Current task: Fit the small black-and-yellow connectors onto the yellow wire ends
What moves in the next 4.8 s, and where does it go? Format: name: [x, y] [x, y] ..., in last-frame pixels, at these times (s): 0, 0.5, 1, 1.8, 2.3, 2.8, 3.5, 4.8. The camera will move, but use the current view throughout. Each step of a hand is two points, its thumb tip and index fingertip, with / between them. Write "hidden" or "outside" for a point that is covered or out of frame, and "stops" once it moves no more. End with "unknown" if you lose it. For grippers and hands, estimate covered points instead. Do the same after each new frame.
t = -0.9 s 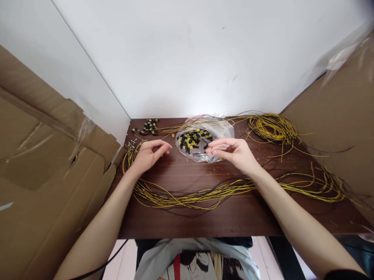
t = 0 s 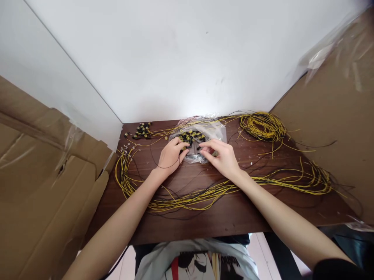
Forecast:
thin black wire with metal terminal: [177, 160] [176, 162] [171, 156] [170, 157] [175, 166] [178, 165] [176, 165] [181, 161]
left hand: [188, 149]/[189, 146] [188, 151]/[190, 149] [185, 150]/[187, 149] [187, 152]/[190, 146] [186, 154]/[191, 148] [190, 154]/[193, 149] [190, 151]/[191, 150] [193, 156]/[195, 153]
right hand: [203, 151]/[198, 149] [201, 152]/[198, 153] [203, 154]/[197, 155] [200, 153]/[199, 151] [199, 154]/[196, 151] [197, 156]/[194, 156] [199, 154]/[197, 153] [201, 152]/[201, 155]

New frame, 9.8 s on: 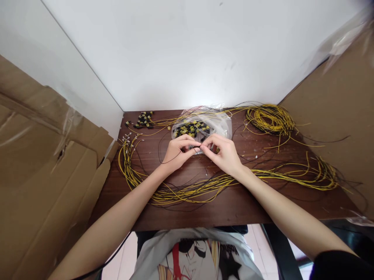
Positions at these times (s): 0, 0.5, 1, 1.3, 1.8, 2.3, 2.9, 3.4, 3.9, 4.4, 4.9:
thin black wire with metal terminal: [184, 151] [184, 151] [184, 151] [184, 150] [185, 150] [184, 150] [184, 150] [184, 150] [184, 149] [187, 148] [193, 147]
right hand: [204, 147]/[204, 150] [204, 145]/[205, 147] [204, 145]/[204, 146] [207, 141]/[209, 145] [206, 142]/[207, 145] [207, 141]/[208, 144] [207, 140]/[208, 143] [206, 142]/[206, 145] [201, 145]/[202, 148] [202, 144]/[202, 143] [204, 139]/[206, 141]

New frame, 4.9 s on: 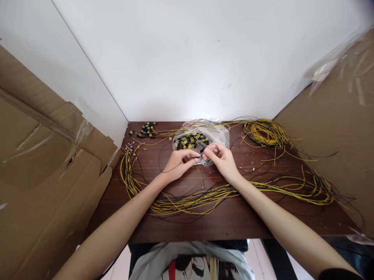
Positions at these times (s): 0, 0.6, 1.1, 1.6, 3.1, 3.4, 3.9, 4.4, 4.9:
thin black wire with metal terminal: [193, 158] [194, 158] [199, 157] [201, 155] [202, 157] [202, 155] stops
right hand: [204, 151]/[205, 152] [204, 151]/[207, 154] [206, 148]/[207, 151] [206, 149]/[208, 149] [205, 151]/[208, 151] [201, 157]/[203, 154] stops

